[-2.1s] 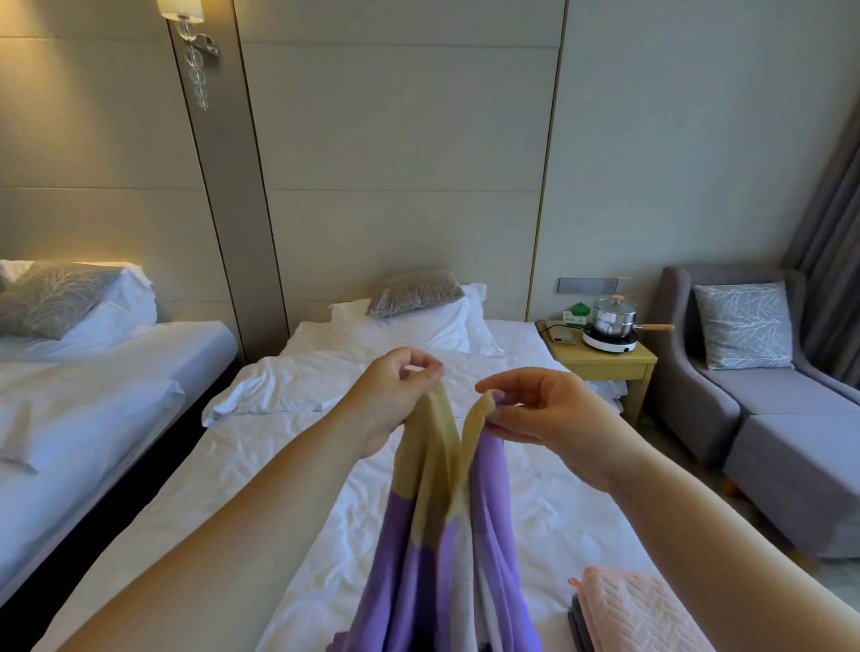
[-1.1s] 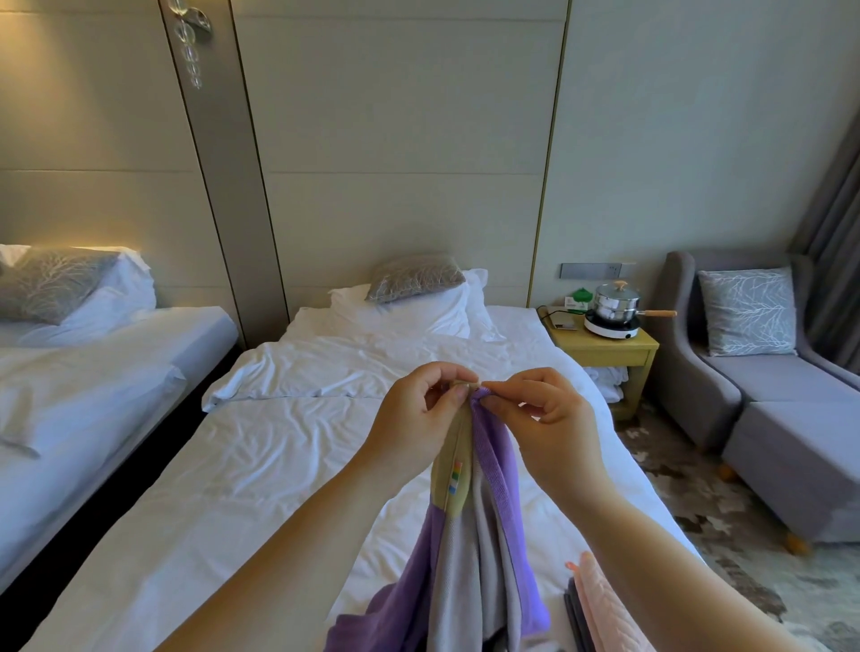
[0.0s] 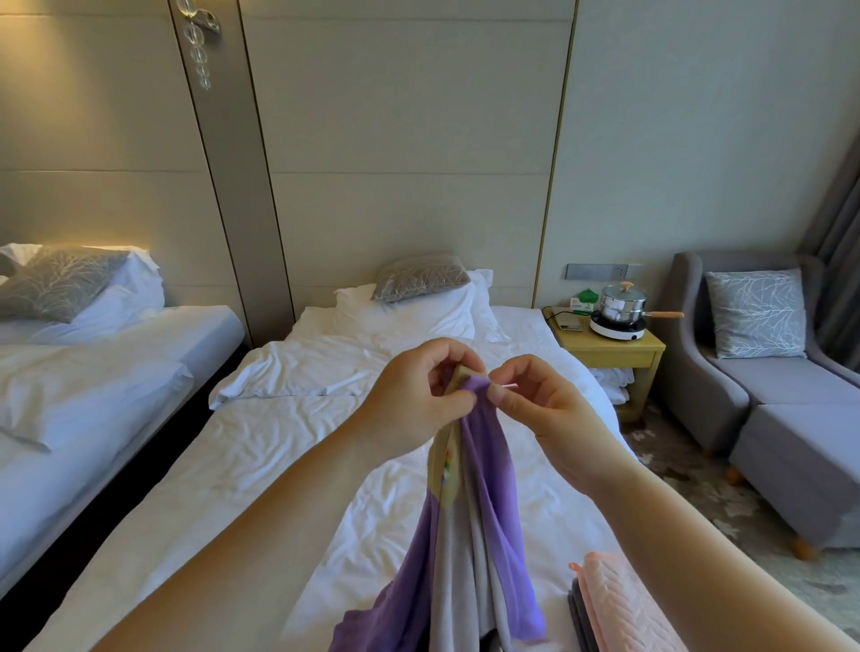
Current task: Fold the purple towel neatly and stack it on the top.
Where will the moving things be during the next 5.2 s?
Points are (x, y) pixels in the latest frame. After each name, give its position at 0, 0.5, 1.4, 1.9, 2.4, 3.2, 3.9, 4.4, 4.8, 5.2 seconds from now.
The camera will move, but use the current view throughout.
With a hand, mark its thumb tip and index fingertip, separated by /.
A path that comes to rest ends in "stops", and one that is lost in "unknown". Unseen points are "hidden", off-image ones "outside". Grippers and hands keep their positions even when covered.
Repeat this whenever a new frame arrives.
purple towel with yellow trim: (460, 538) (431, 438) (410, 531) (442, 448) (423, 375) (402, 567) (420, 420) (408, 278) (397, 388) (392, 503)
left hand: (473, 393)/(484, 371) (367, 229)/(401, 211) (256, 347)/(277, 322) (230, 286)/(255, 272) (164, 186)/(186, 165) (258, 464)/(255, 476) (314, 311)/(309, 303) (297, 197)/(291, 189) (279, 393)/(279, 385) (240, 607)/(244, 595)
right hand: (493, 395)/(491, 387) (465, 399)/(459, 406) (577, 507)/(585, 489) (640, 286)/(635, 287) (678, 161)/(674, 144) (556, 464)/(558, 464) (521, 312)/(525, 307) (520, 213)/(529, 203) (529, 413)/(524, 406) (544, 630)/(536, 625)

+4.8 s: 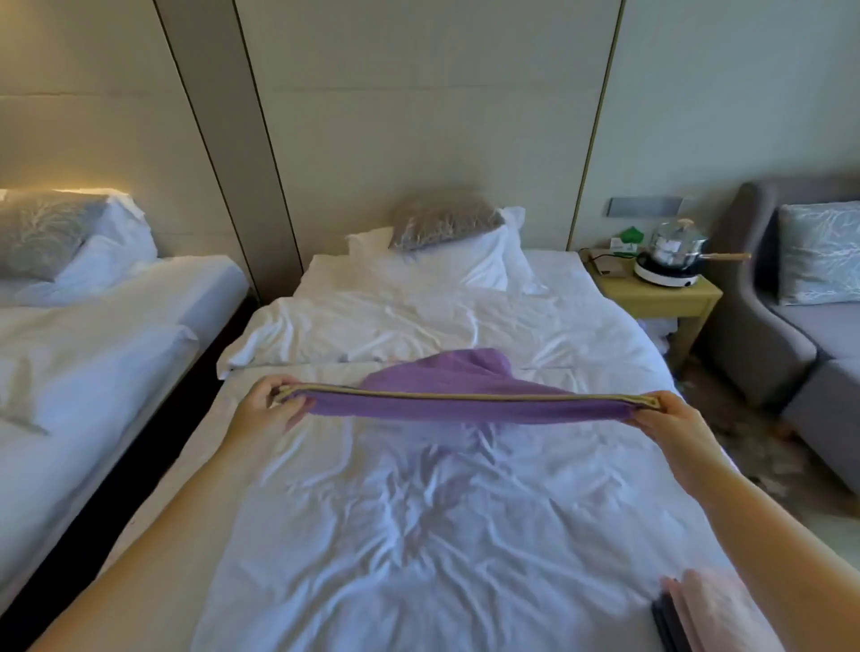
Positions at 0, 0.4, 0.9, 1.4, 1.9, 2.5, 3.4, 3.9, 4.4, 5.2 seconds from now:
purple towel with yellow trim: (457, 390) (455, 535) outside outside outside outside (476, 581) (492, 593) (486, 582) (471, 567)
left hand: (300, 399)/(299, 390) outside outside outside outside outside (452, 475)/(455, 470) (449, 500)/(445, 482) (443, 505)/(448, 486) (391, 427)/(401, 433)
right hand: (635, 421)/(630, 412) outside outside outside outside outside (482, 448)/(484, 459) (518, 520)/(526, 511) (471, 492)/(471, 492) (445, 473)/(439, 458)

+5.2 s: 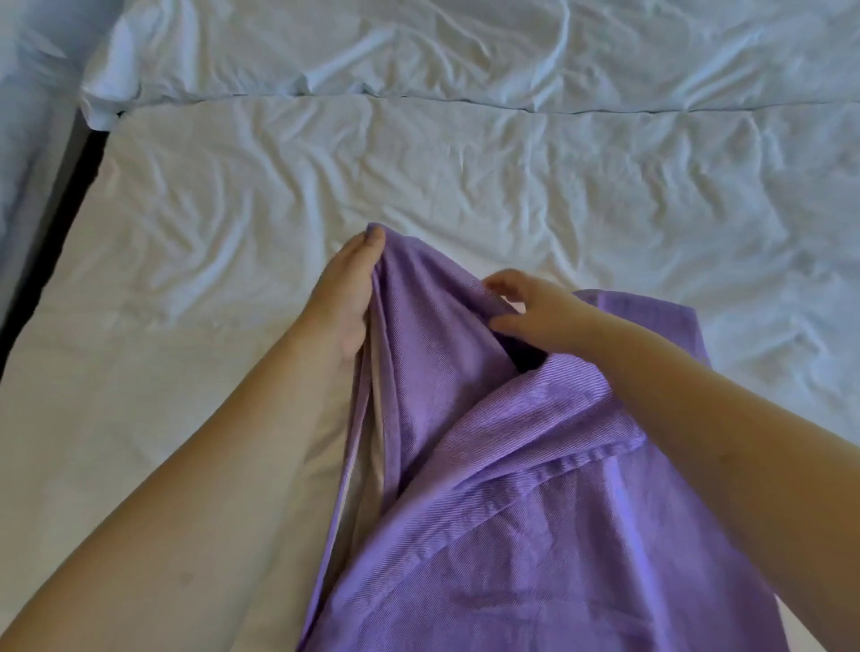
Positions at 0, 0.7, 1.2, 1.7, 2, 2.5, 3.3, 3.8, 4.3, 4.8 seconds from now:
purple towel with yellow trim: (531, 491) (526, 480) (521, 481) (514, 498) (513, 491) (508, 455) (510, 467) (510, 469) (523, 469) (537, 454)
left hand: (383, 230)/(405, 241) (328, 283)/(321, 261) (560, 312)/(560, 311) (567, 348)/(569, 325) (547, 305)/(557, 299) (585, 262)/(574, 255) (654, 386)/(596, 325) (492, 322)/(491, 321) (444, 341)/(441, 335) (381, 263)/(380, 277)
right hand: (490, 320)/(480, 288) (509, 294)/(524, 295) (660, 388)/(682, 377) (690, 375)/(666, 368) (679, 369)/(676, 354) (761, 278)/(763, 282) (659, 295)/(671, 250) (612, 337)/(603, 316) (492, 331)/(475, 295) (538, 287)/(529, 256)

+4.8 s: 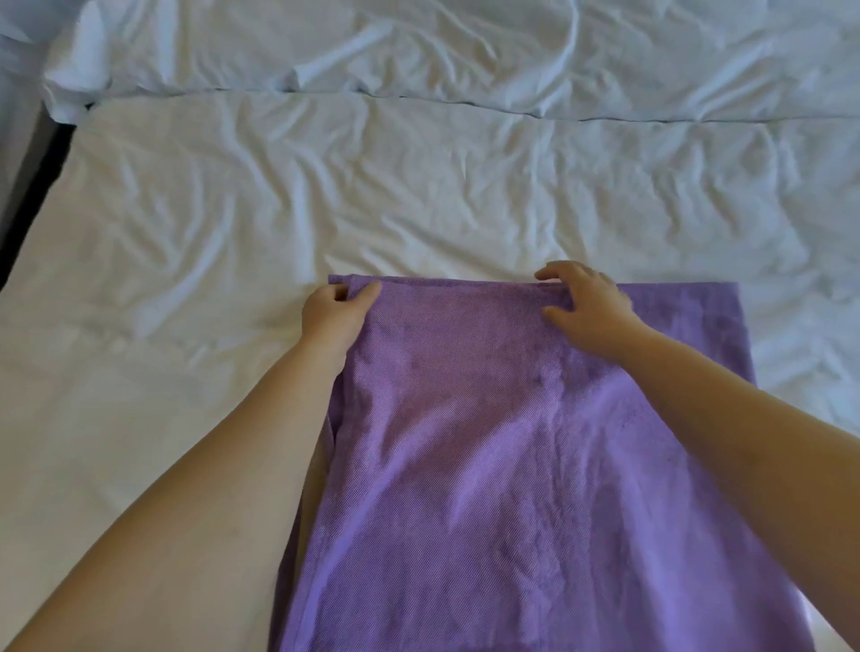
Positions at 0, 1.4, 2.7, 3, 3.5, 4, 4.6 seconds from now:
purple towel with yellow trim: (537, 477) (513, 439) (510, 529) (510, 529) (510, 529) (510, 529) (509, 537)
left hand: (377, 279)/(375, 294) (348, 246)/(352, 240) (493, 613)/(486, 540) (359, 629)/(334, 557) outside outside outside
right hand: (546, 307)/(536, 273) (741, 267)/(721, 246) (565, 596)/(578, 526) outside/(759, 612) outside outside outside

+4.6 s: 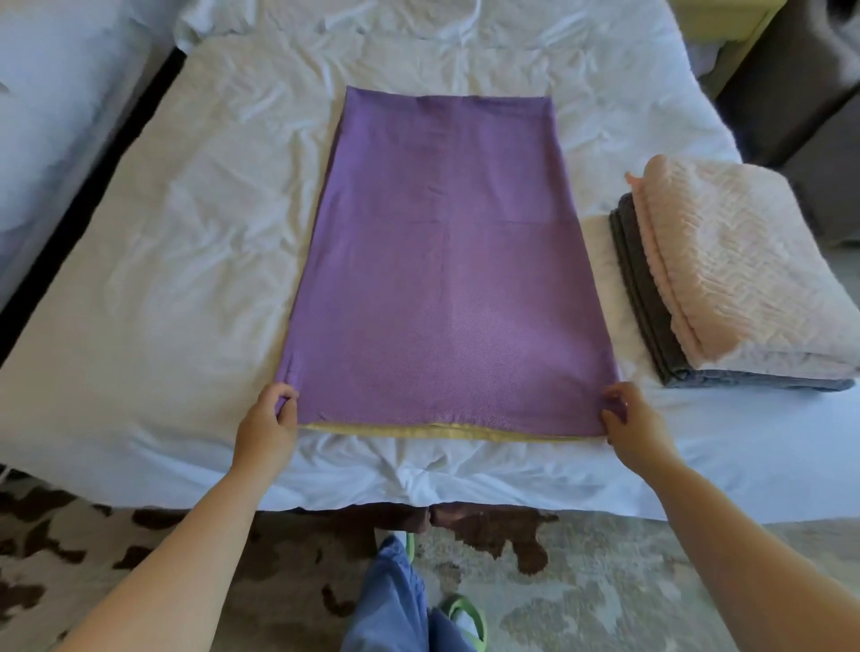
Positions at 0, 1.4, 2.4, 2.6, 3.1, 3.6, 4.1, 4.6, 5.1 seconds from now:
purple towel with yellow trim: (450, 266) (454, 252) (451, 265) (449, 276) (452, 253) (459, 227) (463, 214) (483, 203) (490, 218)
left hand: (292, 403)/(298, 397) (337, 82)/(337, 79) (437, 125)/(438, 111) (396, 115)/(388, 105) (384, 167)/(376, 161) (346, 187)/(323, 193) (337, 191)/(328, 202) (440, 121)/(436, 111) (489, 213)/(492, 182)
right hand: (606, 415)/(601, 401) (579, 88)/(573, 84) (460, 120)/(463, 107) (506, 121)/(516, 111) (507, 164)/(518, 159) (480, 200)/(489, 186) (446, 198)/(459, 184) (520, 155)/(496, 167) (538, 187)/(544, 188)

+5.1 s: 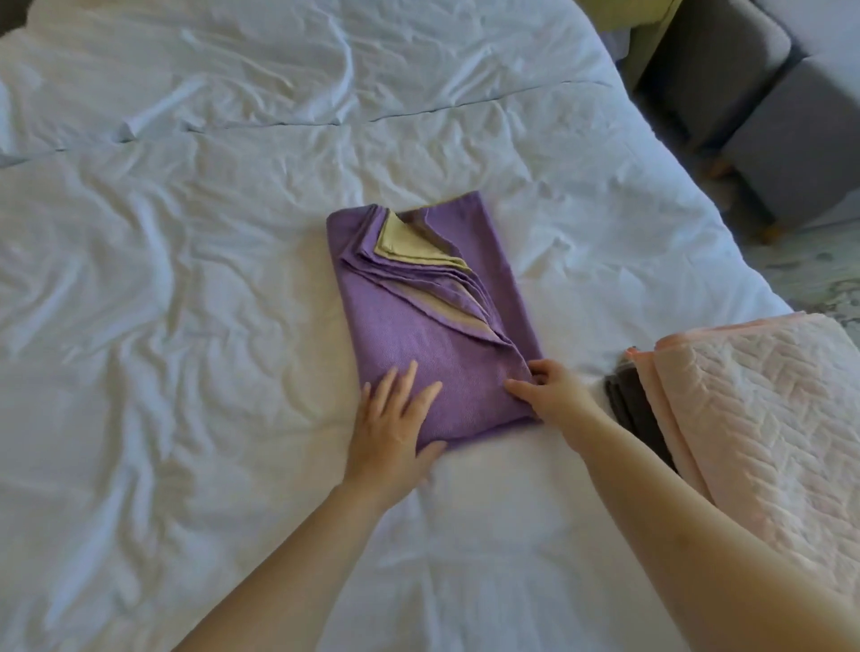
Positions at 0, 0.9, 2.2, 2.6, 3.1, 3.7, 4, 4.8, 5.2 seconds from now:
purple towel with yellow trim: (433, 329) (441, 350) (452, 351) (456, 357) (449, 349) (446, 357) (448, 443) (452, 493) (452, 493)
left hand: (441, 442)/(434, 385) (398, 307)/(387, 279) (355, 218)/(337, 218) (413, 261)/(407, 234) (437, 323)/(426, 296) (385, 413)/(369, 428) (383, 545)/(357, 557) (401, 563)/(385, 503) (419, 439)/(403, 394)
right hand: (500, 379)/(508, 372) (471, 304)/(480, 261) (460, 202)/(462, 205) (474, 209)/(496, 198) (502, 339)/(530, 311) (536, 411)/(549, 404) (552, 541)/(568, 519) (517, 552)/(529, 490) (477, 430)/(490, 384)

